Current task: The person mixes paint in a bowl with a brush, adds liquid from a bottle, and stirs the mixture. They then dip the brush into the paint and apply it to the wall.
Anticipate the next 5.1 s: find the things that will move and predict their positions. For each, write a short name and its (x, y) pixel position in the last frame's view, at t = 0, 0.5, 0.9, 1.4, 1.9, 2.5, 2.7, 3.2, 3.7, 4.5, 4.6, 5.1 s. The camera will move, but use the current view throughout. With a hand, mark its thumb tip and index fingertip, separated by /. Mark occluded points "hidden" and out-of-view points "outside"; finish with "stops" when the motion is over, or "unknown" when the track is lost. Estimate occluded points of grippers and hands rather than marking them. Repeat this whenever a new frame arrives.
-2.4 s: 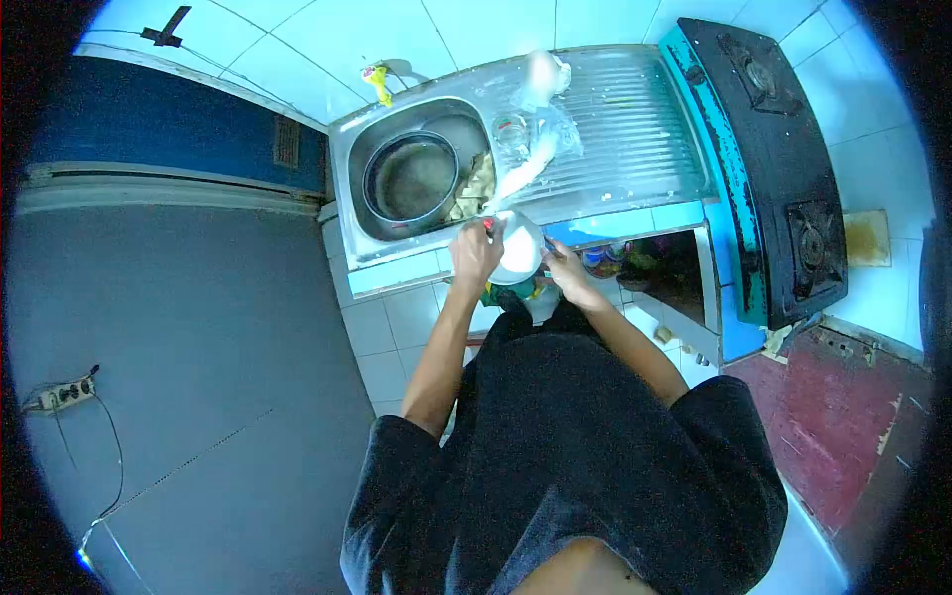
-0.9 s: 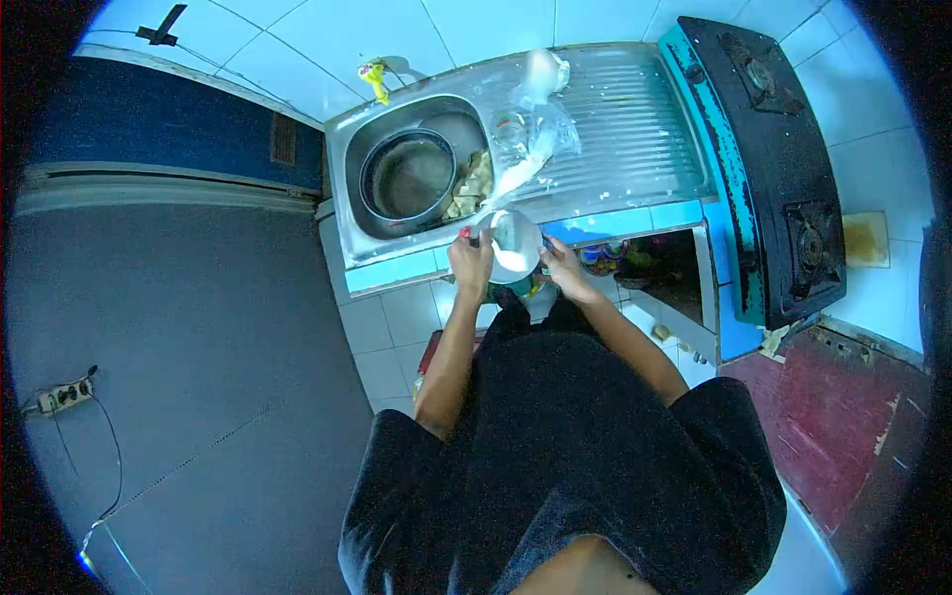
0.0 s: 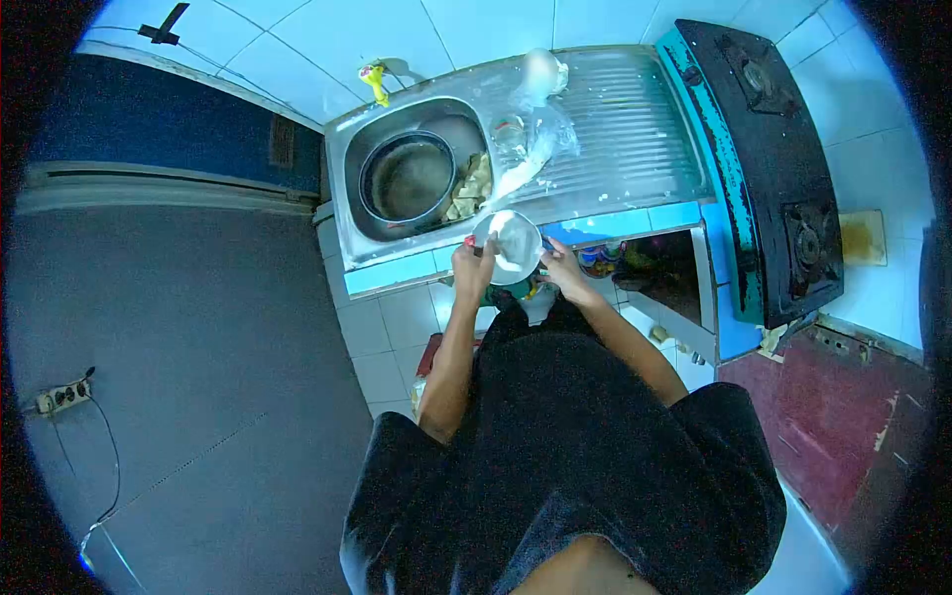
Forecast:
paintbrush with red-tipped handle: (488, 241) (490, 244) (483, 245) (487, 236) (486, 238) (493, 240) (483, 234) (488, 243) (507, 247) (496, 238) (494, 236) (487, 250)
left hand: (495, 239)/(487, 249) (493, 237)/(480, 251) (489, 242)/(477, 255) (489, 239)/(478, 250) (494, 236)/(481, 246) (502, 235)/(488, 240) (486, 226)/(474, 238) (493, 236)/(482, 237) (513, 253)/(513, 241) (510, 242)/(501, 245) (506, 234)/(497, 235) (490, 243)/(477, 249)

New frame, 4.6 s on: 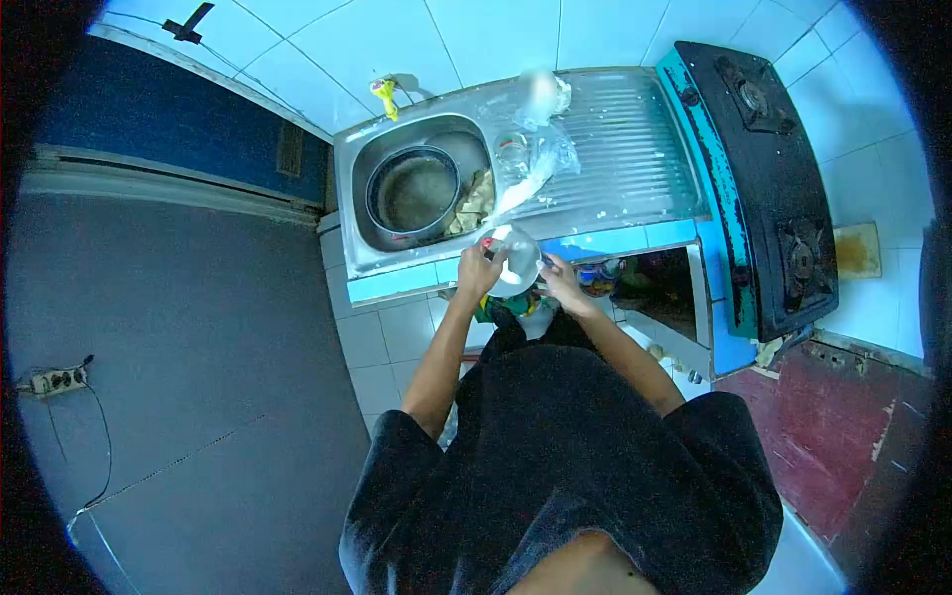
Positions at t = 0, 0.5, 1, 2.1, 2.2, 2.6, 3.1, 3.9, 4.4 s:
paintbrush with red-tipped handle: (495, 248) (488, 261) (497, 245) (500, 281) (498, 281) (483, 271) (490, 272) (492, 246) (494, 262)
left hand: (507, 247)/(498, 248) (491, 255)/(478, 261) (509, 243)/(496, 248) (495, 293)/(509, 280) (495, 293)/(503, 281) (479, 256)/(485, 263) (493, 257)/(497, 268) (494, 247)/(481, 249) (497, 273)/(496, 260)

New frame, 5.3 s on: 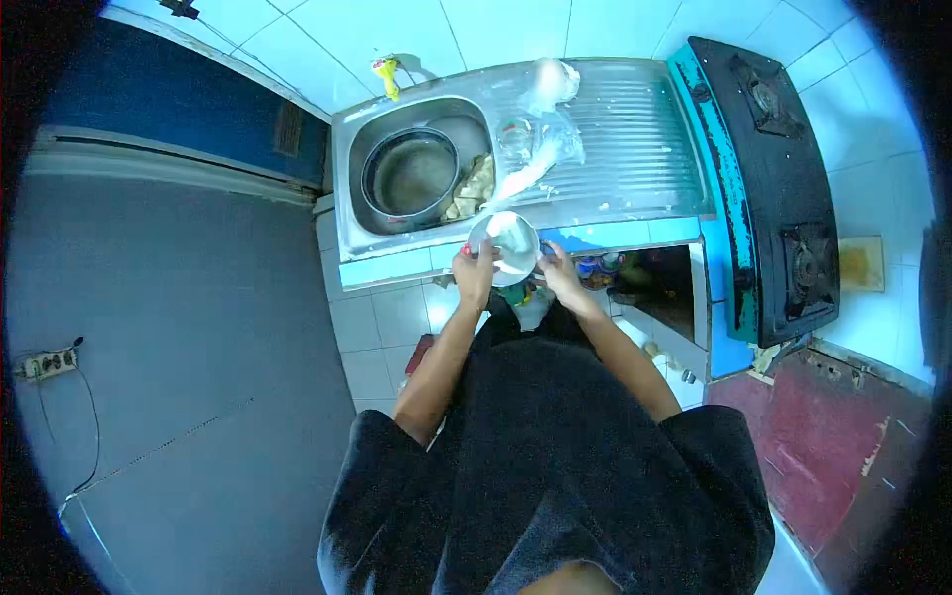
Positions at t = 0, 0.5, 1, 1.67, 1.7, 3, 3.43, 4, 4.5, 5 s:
paintbrush with red-tipped handle: (491, 244) (478, 249) (501, 248) (496, 251) (498, 250) (506, 267) (499, 253) (503, 237) (492, 229) (502, 254)
left hand: (487, 236)/(495, 245) (481, 246)/(471, 256) (506, 250)/(503, 241) (507, 255)/(499, 252) (510, 254)/(501, 251) (504, 274)/(513, 266) (502, 262)/(495, 257) (512, 250)/(503, 245) (499, 225)/(485, 235) (504, 258)/(504, 248)

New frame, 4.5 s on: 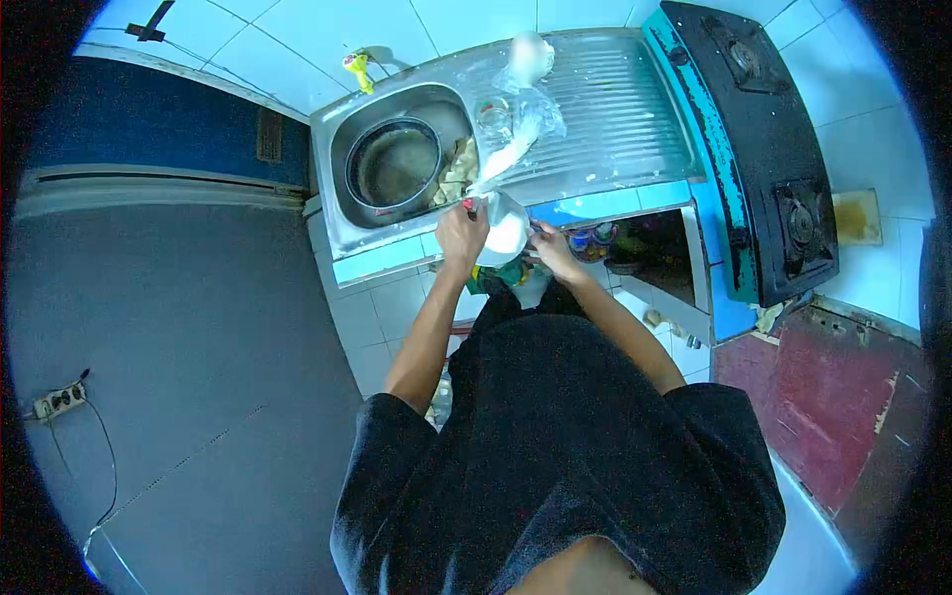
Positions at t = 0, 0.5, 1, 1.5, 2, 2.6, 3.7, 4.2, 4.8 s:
white plastic paint bowl: (498, 229) (496, 228) (495, 229) (493, 227) (495, 229) (494, 229) (497, 234) (529, 247) (560, 261)
paintbrush with red-tipped handle: (479, 210) (490, 234) (478, 236) (489, 251) (474, 229) (468, 237) (469, 235) (513, 243) (566, 246)
left hand: (485, 206)/(472, 216) (493, 238)/(492, 228) (480, 245)/(480, 231) (501, 246)/(490, 250) (479, 218)/(483, 228) (468, 230)/(462, 247) (468, 236)/(461, 230) (513, 243)/(505, 239) (571, 243)/(566, 234)
right hand: (526, 230)/(527, 220) (527, 229)/(529, 219) (527, 229)/(532, 219) (527, 229)/(528, 220) (526, 230)/(528, 220) (526, 229)/(527, 221) (522, 247)/(537, 231) (561, 260)/(569, 240) (577, 295)/(592, 285)

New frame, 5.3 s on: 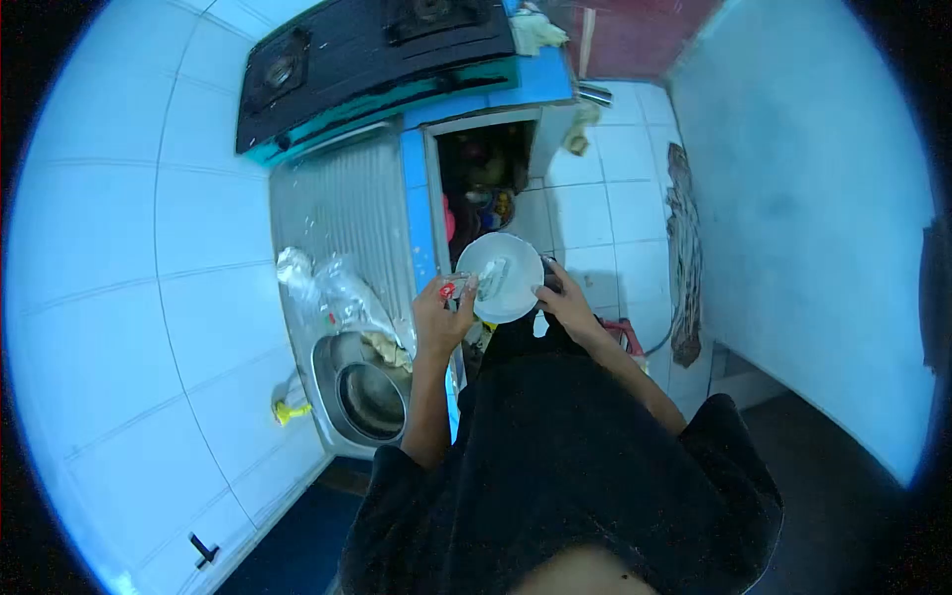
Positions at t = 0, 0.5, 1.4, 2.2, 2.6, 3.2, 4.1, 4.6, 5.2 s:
white plastic paint bowl: (500, 277) (545, 294) (580, 327) (598, 325) (574, 306) (580, 291) (626, 255) (636, 222) (632, 173)
paintbrush with red-tipped handle: (474, 283) (542, 294) (599, 323) (592, 317) (565, 294) (560, 276) (603, 255) (611, 238) (603, 173)
left hand: (474, 282)/(464, 279) (546, 291)/(536, 286) (599, 323)/(594, 316) (597, 312)/(594, 304) (569, 289)/(561, 282) (561, 271)/(552, 268) (592, 240)/(591, 246) (595, 213)/(590, 223) (584, 144)/(581, 164)
right hand: (537, 288)/(542, 261) (573, 320)/(586, 300) (595, 358)/(611, 340) (614, 358)/(628, 340) (599, 338)/(611, 322) (608, 319)/(617, 299) (665, 281)/(663, 258) (685, 254)/(677, 228) (684, 202)/(670, 180)

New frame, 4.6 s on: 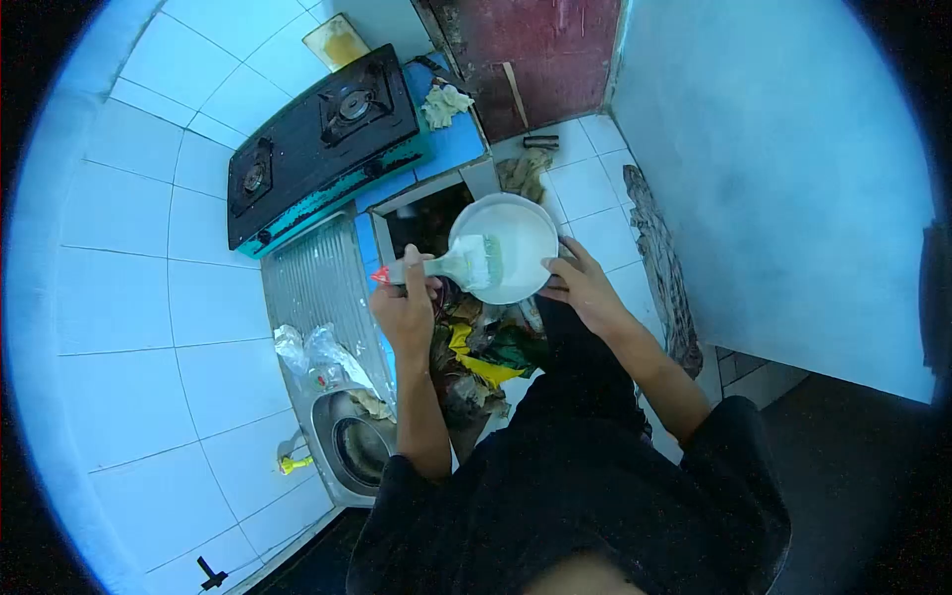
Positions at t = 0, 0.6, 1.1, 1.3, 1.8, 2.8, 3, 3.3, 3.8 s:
white plastic paint bowl: (504, 248) (486, 208) (462, 173) (451, 156) (359, 53) (125, 125) (91, 166) (69, 219) hidden
paintbrush with red-tipped handle: (443, 266) (424, 219) (416, 163) (402, 138) (244, 45) hidden hidden hidden hidden
left hand: (414, 251)/(428, 259) (395, 204)/(411, 217) (391, 147)/(405, 159) (380, 125)/(394, 137) (218, 47)/(241, 54) unknown
right hand: (549, 262)/(561, 242) (531, 216)/(536, 201) (502, 167)/(511, 161) (492, 145)/(501, 144) (408, 9)/(434, 27) (139, 66)/(180, 61) (93, 122)/(125, 112) (67, 185)/(90, 171) unknown

